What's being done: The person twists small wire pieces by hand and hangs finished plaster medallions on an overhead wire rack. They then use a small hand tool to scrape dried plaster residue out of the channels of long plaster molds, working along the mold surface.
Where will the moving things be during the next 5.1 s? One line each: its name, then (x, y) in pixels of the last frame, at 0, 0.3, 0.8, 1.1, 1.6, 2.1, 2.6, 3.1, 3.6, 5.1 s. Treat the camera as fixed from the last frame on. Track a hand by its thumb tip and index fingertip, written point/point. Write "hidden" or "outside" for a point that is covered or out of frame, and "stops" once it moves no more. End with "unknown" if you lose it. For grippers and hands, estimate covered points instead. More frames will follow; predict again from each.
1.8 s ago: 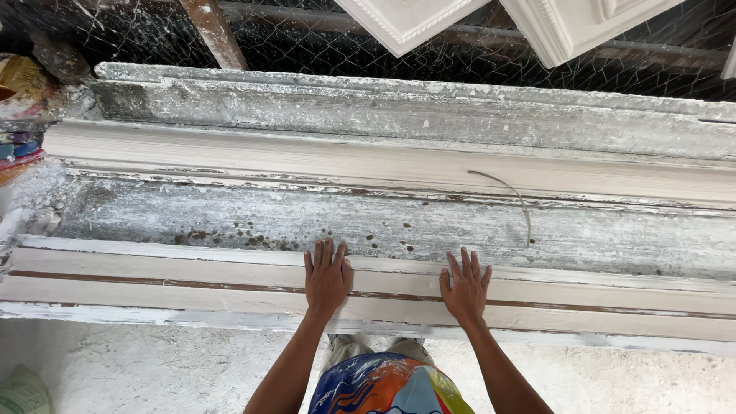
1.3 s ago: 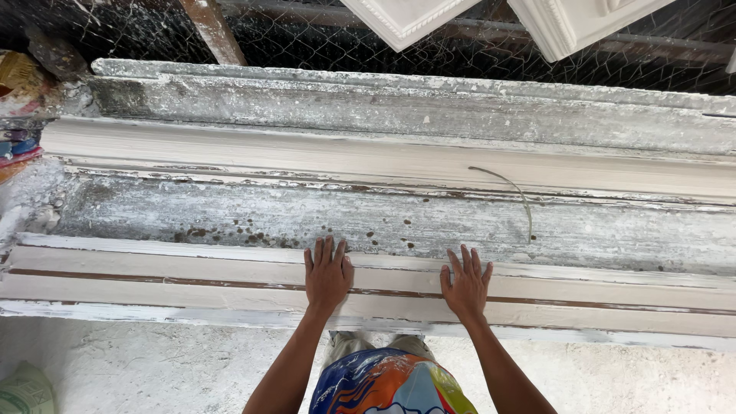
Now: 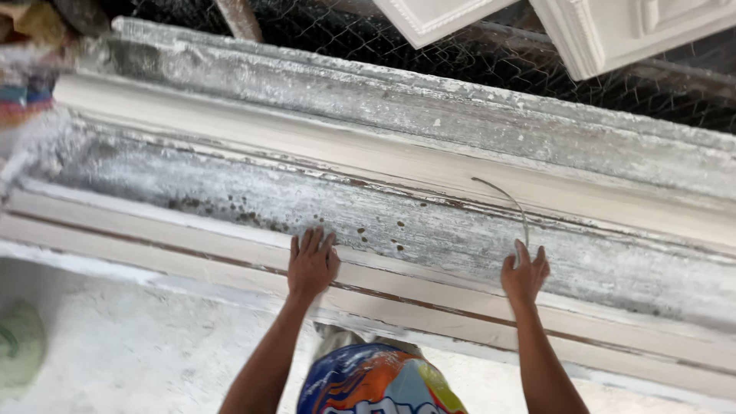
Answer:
grey-green wire strip: (516, 205) (494, 192) (286, 320) (233, 331) (141, 378) (100, 354) (102, 289) (23, 316) (17, 354) (24, 318)
left hand: (333, 251)/(332, 233) (327, 268)/(320, 246) (288, 339)/(265, 322) (246, 353)/(233, 334) (150, 381)/(156, 379) (125, 358)/(132, 360) (128, 304)/(130, 308) (42, 331)/(50, 329) (19, 353)/(33, 353) (56, 321)/(65, 318)
right hand: (508, 252)/(515, 238) (496, 234)/(491, 219) (324, 317)/(313, 317) (260, 318)/(254, 317) (183, 343)/(188, 335) (144, 338)/(148, 329) (157, 286)/(160, 283) (88, 303)/(89, 300) (76, 328)/(84, 326) (86, 308)/(88, 305)

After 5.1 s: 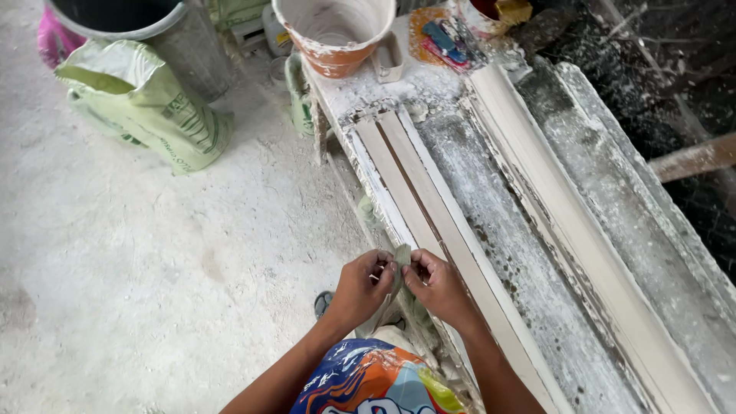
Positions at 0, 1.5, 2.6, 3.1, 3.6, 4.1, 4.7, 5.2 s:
grey-green wire strip: (401, 262) (536, 277) (478, 214) (458, 216) (637, 342) (464, 237) (456, 221) (460, 228)
thin wire strand: hidden (416, 201) (455, 139) stops
thin wire strand: hidden hidden hidden hidden (397, 141) (439, 143) stops
left hand: (392, 268)/(391, 265) (427, 149)/(425, 143) (483, 199)/(481, 195) (466, 203)/(462, 201) (398, 152)/(392, 152) (471, 198)/(476, 195) (480, 208)/(479, 213) (477, 212)/(477, 217)
right hand: (404, 270)/(400, 265) (587, 273)/(573, 265) (482, 209)/(484, 209) (471, 212)/(471, 209) (723, 411)/(711, 396) (498, 236)/(496, 239) (483, 218)/(479, 214) (479, 227)/(479, 223)

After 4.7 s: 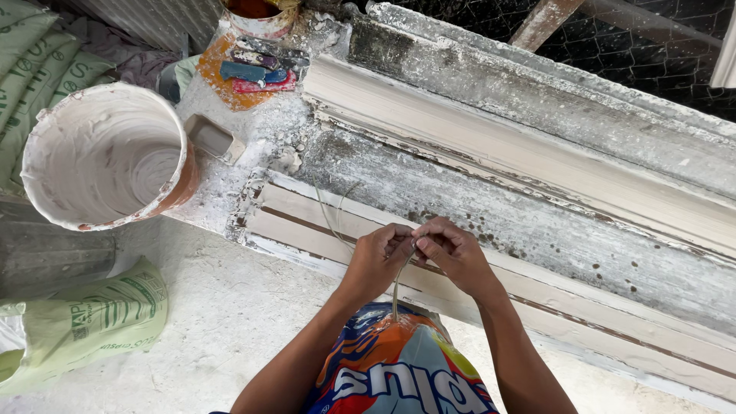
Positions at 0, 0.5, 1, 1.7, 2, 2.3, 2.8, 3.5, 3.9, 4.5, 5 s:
grey-green wire strip: (404, 265) (412, 260) (413, 259) (415, 252) (413, 251) (407, 255) (425, 262) (449, 271) (479, 228) (505, 241) (477, 284)
thin wire strand: hidden hidden hidden hidden hidden hidden (371, 238) (333, 208) stops
left hand: (412, 240)/(416, 239) (413, 242)/(417, 241) (411, 241)/(415, 239) (413, 236)/(413, 233) (415, 235)/(411, 231) (413, 233)/(415, 229) (343, 197)/(345, 201) (415, 244)/(425, 218) (430, 247)/(438, 256) (498, 249)/(496, 265) (463, 283)/(495, 279)
right hand: (422, 242)/(417, 238) (425, 241)/(422, 234) (419, 244)/(419, 236) (421, 238)/(423, 237) (419, 240)/(421, 236) (424, 237)/(424, 236) (607, 251)/(607, 259) (491, 223)/(488, 229) (491, 222)/(477, 219) (519, 247)/(493, 231) (472, 296)/(460, 289)

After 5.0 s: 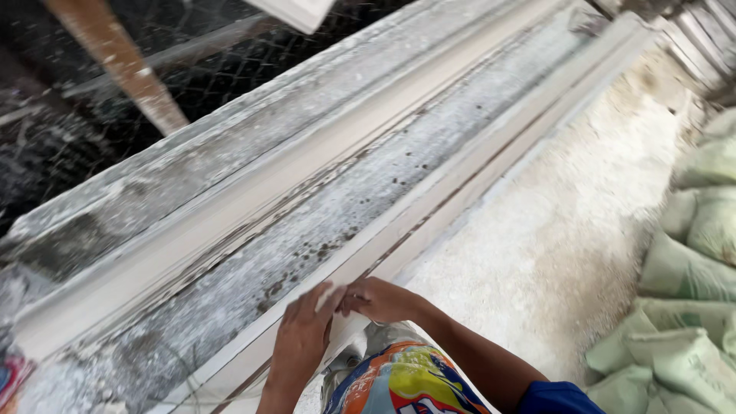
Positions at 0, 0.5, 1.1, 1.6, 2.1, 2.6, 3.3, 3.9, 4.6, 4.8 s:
grey-green wire strip: (340, 299) (397, 287) (403, 289) (360, 349) (322, 352) (301, 357) (289, 346) (281, 346) (313, 344) (313, 348)
left hand: (327, 317)/(338, 289) (370, 292)/(370, 289) (400, 317)/(397, 317) (358, 372)/(370, 358) (316, 362)/(324, 356) (296, 347)/(303, 345) (289, 354)/(290, 349) (280, 351)/(285, 351) (309, 351)/(312, 351) (315, 362)/(312, 356)
right hand: (353, 304)/(342, 310) (423, 278)/(416, 258) (403, 297)/(390, 299) (363, 356)/(357, 355) (329, 352)/(329, 351) (305, 354)/(298, 344) (301, 340)/(296, 338) (294, 349)/(283, 342) (321, 346)/(319, 343) (323, 346)/(319, 342)

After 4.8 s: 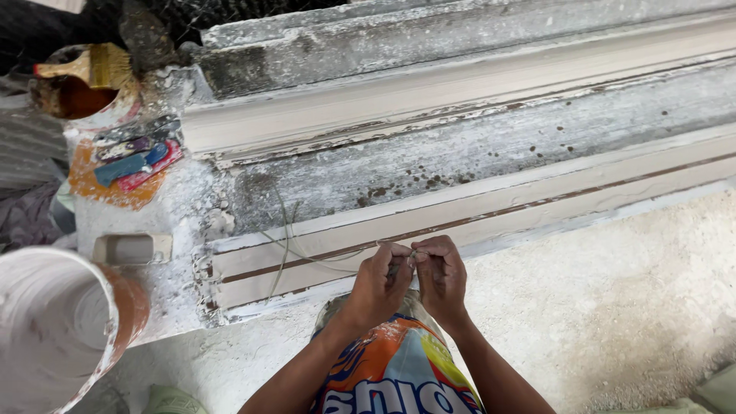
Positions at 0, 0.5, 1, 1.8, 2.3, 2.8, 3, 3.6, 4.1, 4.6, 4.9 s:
grey-green wire strip: (412, 253) (381, 253) (371, 255) (360, 264) (370, 262) (376, 250) (393, 268) (368, 247) (380, 259) (390, 237) (429, 214)
left hand: (411, 264)/(409, 259) (392, 261)/(392, 248) (364, 258)/(372, 259) (361, 273)/(372, 270) (375, 288)/(393, 288) (354, 253)/(370, 258) (397, 294)/(402, 298) (344, 236)/(356, 239) (386, 279)/(378, 280) (361, 242)/(383, 249) (425, 235)/(426, 237)
right hand: (419, 256)/(418, 251) (405, 252)/(403, 249) (387, 258)/(383, 256) (387, 253)/(375, 254) (404, 239)/(399, 242) (414, 244)/(412, 247) (418, 238)/(415, 244) (405, 246)/(407, 249) (415, 241)/(416, 244) (419, 213)/(420, 219) (441, 191)/(439, 196)

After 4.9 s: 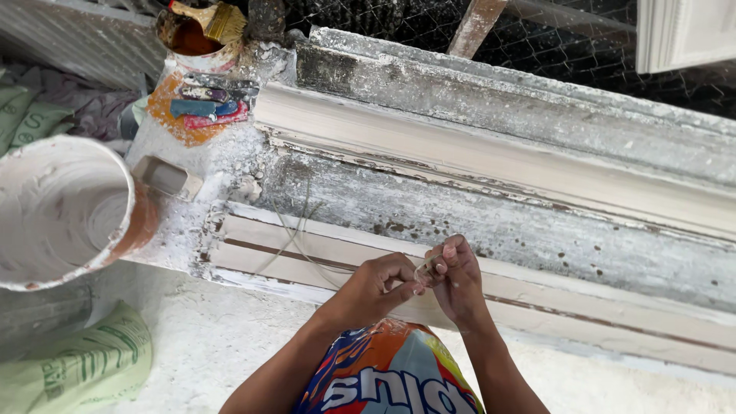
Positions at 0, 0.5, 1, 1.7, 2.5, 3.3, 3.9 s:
grey-green wire strip: (425, 269) (401, 254) (385, 220) (386, 211) stops
thin wire strand: (297, 228) (297, 228) (297, 228) (287, 226) (452, 238) (441, 248) (440, 272)
left hand: (416, 286)/(416, 288) (378, 230)/(371, 226) (373, 216)/(377, 221) (289, 233)/(284, 233) (431, 283)/(439, 280) (431, 263)/(432, 277) (430, 275)/(435, 263)
right hand: (450, 253)/(447, 257) (414, 267)/(417, 268) (436, 226)/(429, 220) (442, 250)/(433, 246) (457, 217)/(447, 222) (446, 230)/(425, 229) (429, 272)/(425, 276)

